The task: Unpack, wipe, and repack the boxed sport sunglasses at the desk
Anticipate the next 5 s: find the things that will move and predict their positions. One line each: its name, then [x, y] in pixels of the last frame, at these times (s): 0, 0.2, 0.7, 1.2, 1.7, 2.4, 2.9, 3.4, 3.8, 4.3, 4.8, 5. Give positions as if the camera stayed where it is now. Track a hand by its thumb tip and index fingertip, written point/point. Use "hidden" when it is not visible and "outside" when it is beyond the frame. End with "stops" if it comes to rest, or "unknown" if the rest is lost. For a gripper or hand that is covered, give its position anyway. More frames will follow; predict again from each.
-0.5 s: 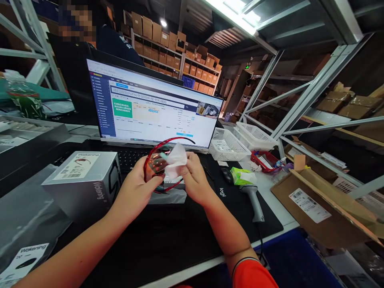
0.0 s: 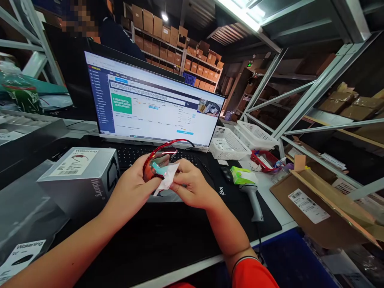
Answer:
red sport sunglasses: [157, 164] [158, 163] [160, 165] [160, 168] [171, 161] hidden hidden [155, 164] [165, 175] [207, 123] [203, 134] [199, 134]
white cleaning wipe: [167, 178] [169, 174] [165, 178] [171, 179] [161, 178] [205, 147] [343, 154] hidden hidden hidden hidden hidden
left hand: [163, 177]/[163, 156] [165, 174]/[162, 156] [170, 174]/[167, 161] [170, 177]/[167, 156] [168, 180]/[163, 154] unknown
right hand: [163, 185]/[164, 191] [167, 180]/[165, 185] [157, 184]/[157, 177] [166, 178]/[170, 180] [156, 176]/[167, 184] [202, 141]/[202, 151] [341, 161]/[346, 160] [257, 161]/[258, 144] [191, 164]/[181, 160] [225, 146]/[222, 151] [221, 151]/[220, 157] [219, 151]/[218, 157]

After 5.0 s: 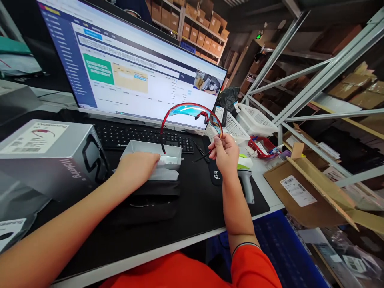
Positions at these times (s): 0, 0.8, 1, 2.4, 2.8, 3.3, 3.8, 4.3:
red sport sunglasses: [193, 113] [187, 130] [183, 132] [177, 130] [172, 137] [167, 146] [166, 160] [158, 171]
narrow translucent protective sleeve: hidden [134, 193] [127, 202] [126, 205] [126, 194] [126, 186] [124, 196] [164, 186]
left hand: [154, 159]/[152, 165] [127, 206]/[113, 219] [129, 196]/[112, 206] [124, 200]/[123, 205] [123, 198]/[128, 198] [121, 182]/[122, 203] [128, 178]/[131, 179] [147, 187]/[144, 186]
right hand: [214, 134]/[214, 140] [208, 152]/[209, 157] [205, 154]/[205, 159] [201, 162]/[200, 167] [198, 166]/[196, 171] [196, 171]/[192, 173] [194, 176]/[190, 176] [187, 182]/[187, 182]

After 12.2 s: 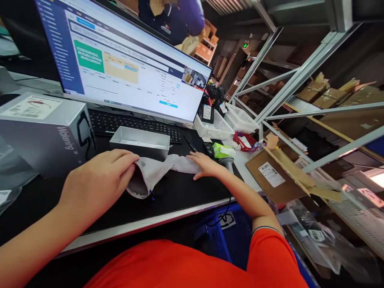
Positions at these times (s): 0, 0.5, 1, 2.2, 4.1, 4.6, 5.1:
frosted plastic glasses bag: [183, 164] [179, 160] [177, 166] [151, 176] hidden hidden hidden
grey pouch with blue drawstring: [146, 176] [131, 152] [124, 168] [124, 168] [155, 164] [154, 159] [141, 146]
left hand: [133, 162]/[136, 158] [122, 134]/[113, 126] [92, 184]/[116, 177] [130, 168]/[147, 146] unknown
right hand: [194, 177]/[185, 156] [193, 165]/[190, 164] [188, 172]/[189, 166] [163, 186]/[160, 168] [196, 139]/[197, 144] [148, 145]/[158, 138] [162, 157]/[145, 141]

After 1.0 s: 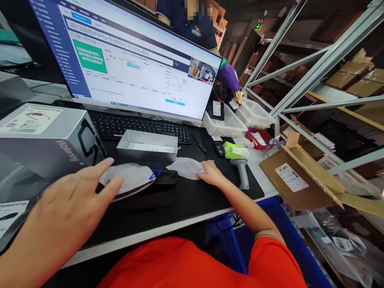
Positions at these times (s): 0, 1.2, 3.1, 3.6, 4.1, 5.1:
frosted plastic glasses bag: [186, 168] [157, 189] hidden hidden hidden hidden
grey pouch with blue drawstring: [130, 178] [130, 178] [162, 171] [160, 166] [146, 154] hidden
black glasses case: [147, 196] [147, 196] [147, 196] [147, 196] [147, 196] [138, 213]
left hand: [97, 199]/[122, 188] [135, 181]/[151, 155] unknown
right hand: [198, 175]/[198, 168] [171, 198]/[167, 179] [205, 142]/[206, 146] [154, 152]/[164, 141] [168, 166]/[150, 148] unknown

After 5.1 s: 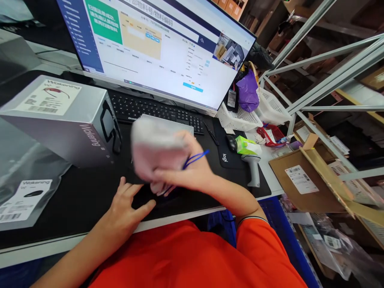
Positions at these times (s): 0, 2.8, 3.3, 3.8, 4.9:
black glasses case: [157, 200] [151, 169] [156, 173] [160, 189] [164, 181]
small clear packet with cloth: hidden hidden hidden [161, 170] [168, 176]

